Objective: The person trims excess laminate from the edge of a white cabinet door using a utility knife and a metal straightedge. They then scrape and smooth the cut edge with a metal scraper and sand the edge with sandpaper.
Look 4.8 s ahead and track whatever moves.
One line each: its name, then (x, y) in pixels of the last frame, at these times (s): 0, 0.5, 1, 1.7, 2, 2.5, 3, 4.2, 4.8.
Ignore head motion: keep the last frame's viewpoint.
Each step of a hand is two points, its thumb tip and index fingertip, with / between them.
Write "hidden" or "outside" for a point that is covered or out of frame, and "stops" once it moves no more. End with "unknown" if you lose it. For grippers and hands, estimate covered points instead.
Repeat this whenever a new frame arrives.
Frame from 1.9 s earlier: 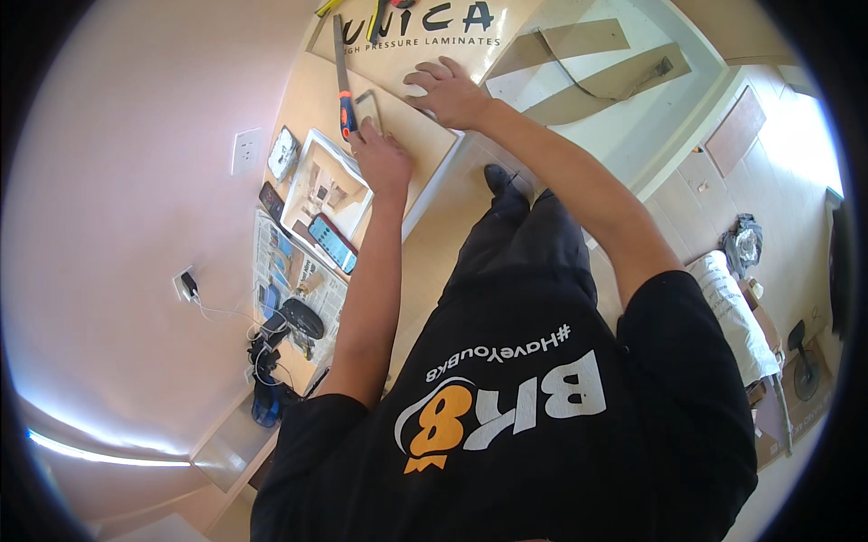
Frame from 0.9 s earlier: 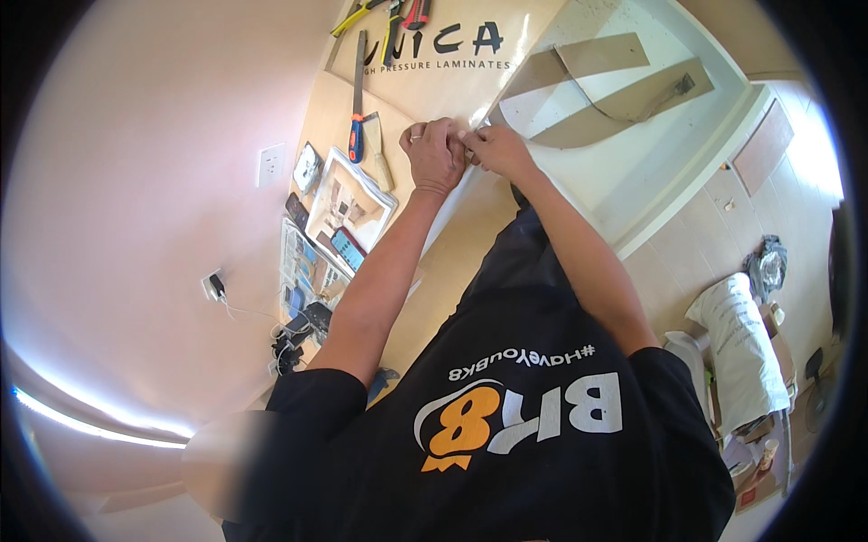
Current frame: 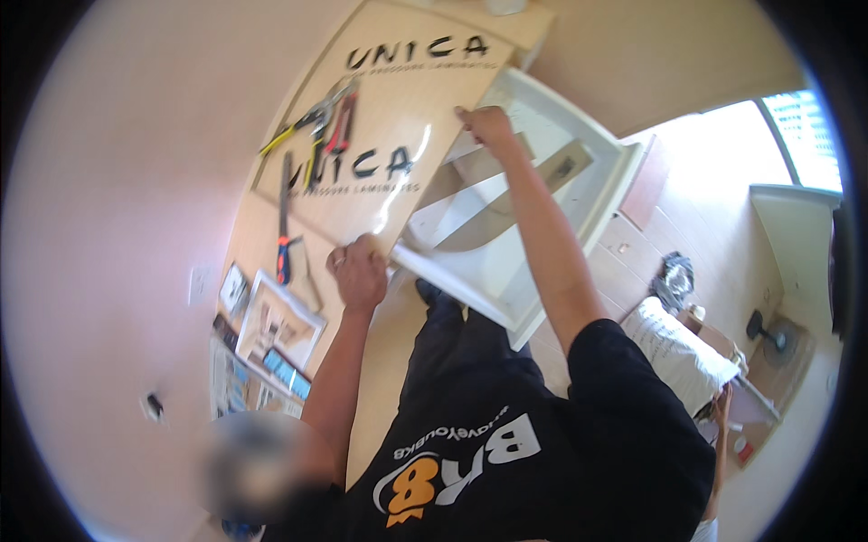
right hand: (455, 112)/(468, 128) (479, 65)/(512, 57) (409, 49)/(427, 24) (455, 90)/(493, 82) (426, 144)/(461, 130) (445, 126)/(477, 111) (403, 173)/(441, 163) (431, 181)/(431, 191) (421, 202)/(422, 204)

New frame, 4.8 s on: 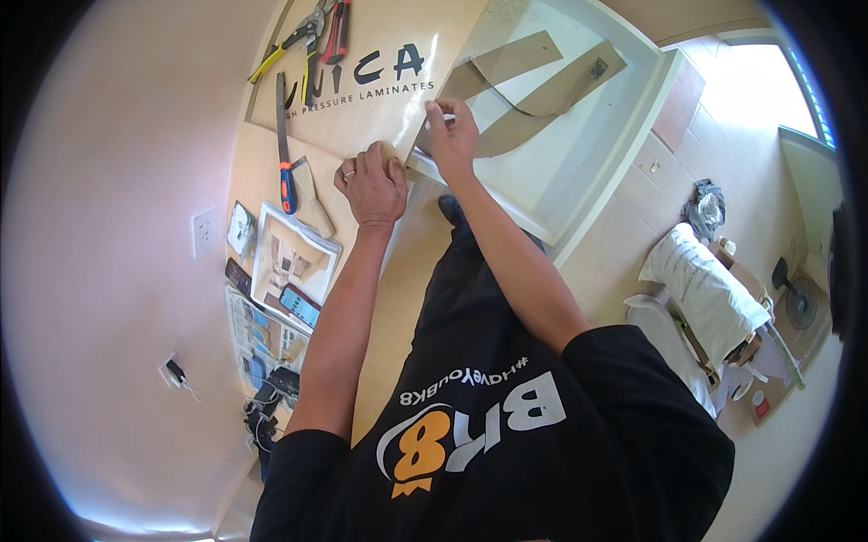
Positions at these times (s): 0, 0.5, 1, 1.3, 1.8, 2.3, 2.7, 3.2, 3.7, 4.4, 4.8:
left hand: (394, 164)/(379, 144) (402, 162)/(383, 143) (405, 145)/(378, 129) (407, 148)/(381, 133) (407, 154)/(384, 137) (406, 158)/(382, 142) (407, 161)/(383, 146) (406, 155)/(385, 144) (393, 134)/(386, 128) (388, 294)/(390, 288) (292, 275)/(272, 274)
right hand: (437, 104)/(439, 108) (449, 106)/(445, 109) (438, 74)/(444, 83) (461, 34)/(466, 46) outside/(490, 13) outside outside (472, 7)/(481, 18) (395, 150)/(423, 129) (414, 134)/(427, 126) (418, 136)/(426, 120)

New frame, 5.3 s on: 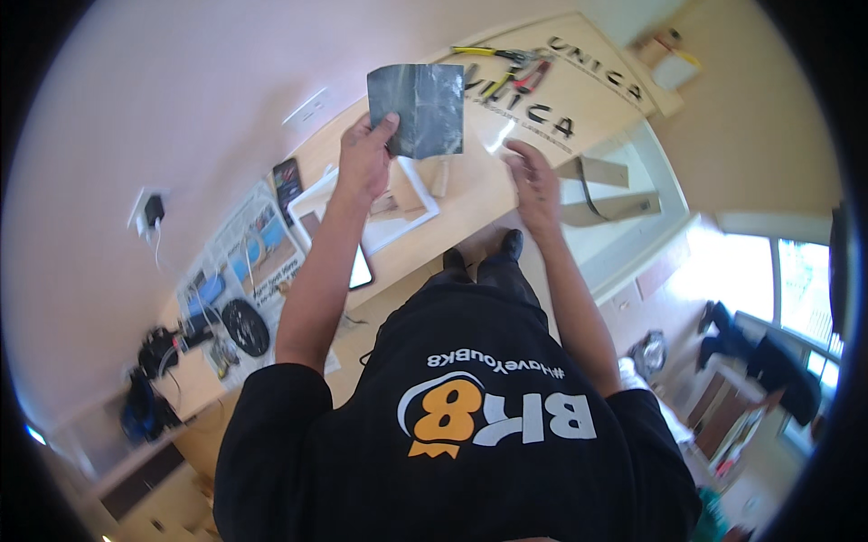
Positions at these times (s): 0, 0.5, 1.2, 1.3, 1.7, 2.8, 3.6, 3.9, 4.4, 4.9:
folded gray sandpaper: (416, 110) (515, 174) (562, 251) (570, 269) (579, 268) (584, 124) (594, 117) (588, 121) (601, 110) (629, 101)
left hand: (391, 115)/(399, 108) (483, 146)/(475, 118) (564, 242)/(582, 200) (542, 287)/(582, 262) (567, 283)/(592, 269) (574, 136)/(590, 133) (592, 126)/(600, 123) (586, 129)/(593, 129) (595, 121)/(600, 120) (620, 114)/(625, 110)
right hand: (509, 163)/(512, 145) (534, 183)/(528, 183) (575, 257)/(580, 255) (574, 265)/(585, 254) (593, 263)/(596, 250) (540, 365)/(537, 363) (511, 358)/(507, 356) (521, 370)/(517, 367) (509, 363)/(503, 361) (508, 369)/(503, 367)

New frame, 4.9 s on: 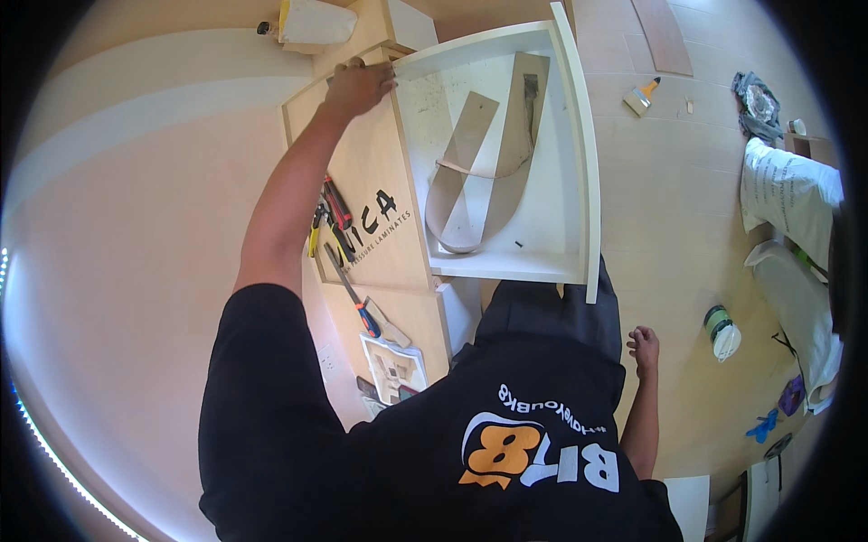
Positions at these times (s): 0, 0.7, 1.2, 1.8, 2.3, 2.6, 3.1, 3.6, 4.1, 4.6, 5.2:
folded gray sandpaper: (378, 72) (377, 63) (381, 80) (404, 198) (384, 105) (393, 68) (387, 66) (388, 70) (390, 71) (391, 74) (402, 117)
left hand: (394, 91)/(393, 75) (391, 77)/(387, 64) (392, 87)/(384, 79) (417, 216)/(403, 181) (391, 115)/(382, 87) (396, 83)/(397, 59) (392, 79)/(391, 58) (396, 78)/(390, 59) (395, 76)/(389, 60) (392, 77)/(388, 61) (403, 135)/(404, 113)
right hand: (637, 329)/(635, 328) (639, 321)/(637, 318) (640, 321)/(639, 319) (396, 87)/(397, 59) (415, 130)/(415, 113) (476, 211)/(470, 199) (519, 211)/(512, 196) (532, 213)/(528, 201) (539, 217)/(533, 205) (533, 217)/(529, 204) (548, 224)/(542, 213)

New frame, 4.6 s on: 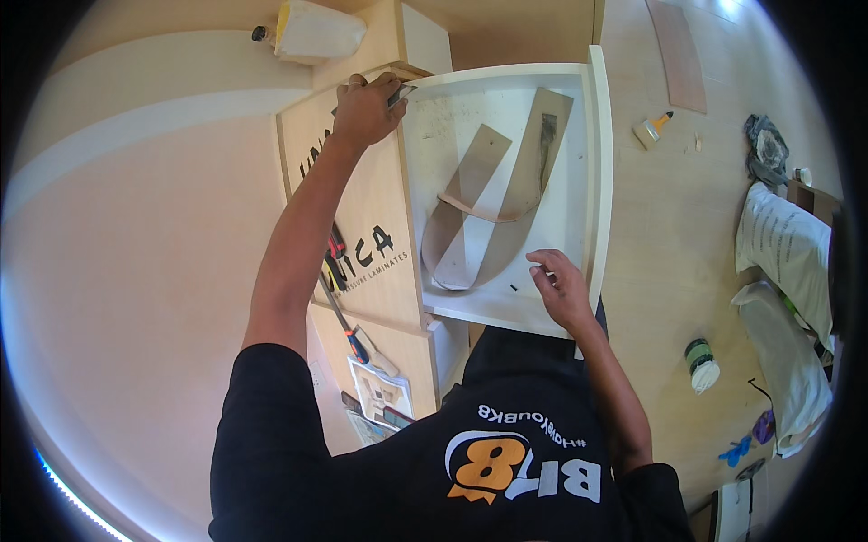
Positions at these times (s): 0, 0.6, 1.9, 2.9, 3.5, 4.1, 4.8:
folded gray sandpaper: (397, 95) (406, 145) (416, 238) (411, 229) (402, 174) (406, 219) (407, 228)
left hand: (399, 99)/(395, 79) (405, 166)/(408, 141) (406, 261)/(419, 236) (405, 248)/(414, 226) (394, 190)/(406, 167) (404, 235)/(414, 216) (402, 260)/(413, 242)
right hand: (534, 270)/(530, 257) (548, 279)/(543, 267) (539, 312)/(535, 299) (529, 316)/(525, 306) (528, 318)/(525, 307) (539, 314)/(535, 303) (545, 322)/(540, 309)

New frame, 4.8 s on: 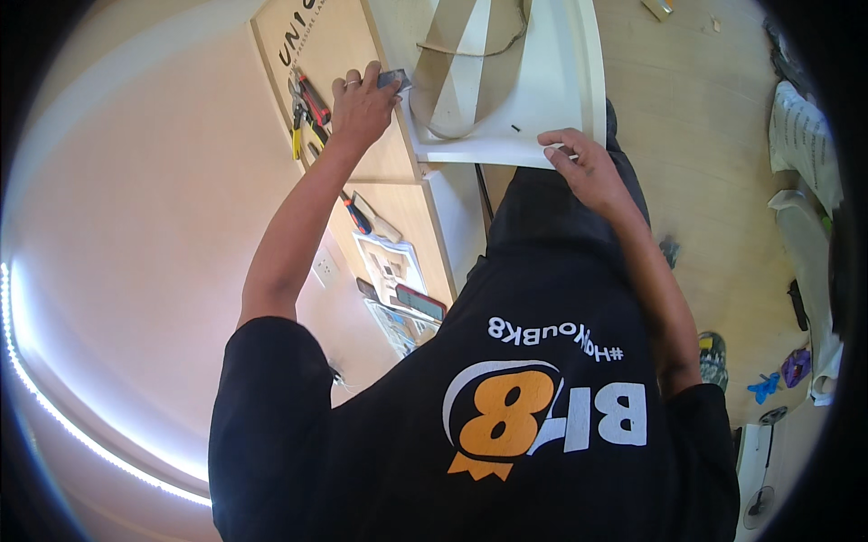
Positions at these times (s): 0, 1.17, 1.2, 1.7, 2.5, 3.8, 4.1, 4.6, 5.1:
folded gray sandpaper: (391, 81) (391, 90) (392, 97) (387, 87) (389, 102) (400, 155) (412, 149) (408, 129) (421, 158)
left hand: (389, 113)/(399, 95) (402, 120)/(409, 102) (401, 118)/(409, 100) (385, 105)/(393, 88) (374, 115)/(402, 98) (407, 168)/(395, 141) (412, 163)/(399, 145) (415, 148)/(404, 130) (414, 159)/(411, 147)
right hand: (549, 153)/(543, 142) (548, 207)/(545, 192) (550, 210)/(547, 194) (585, 224)/(584, 210) (589, 232)/(586, 219) (593, 226)/(587, 217) (594, 224)/(589, 216) (601, 219)/(595, 210) (610, 216)/(604, 209)

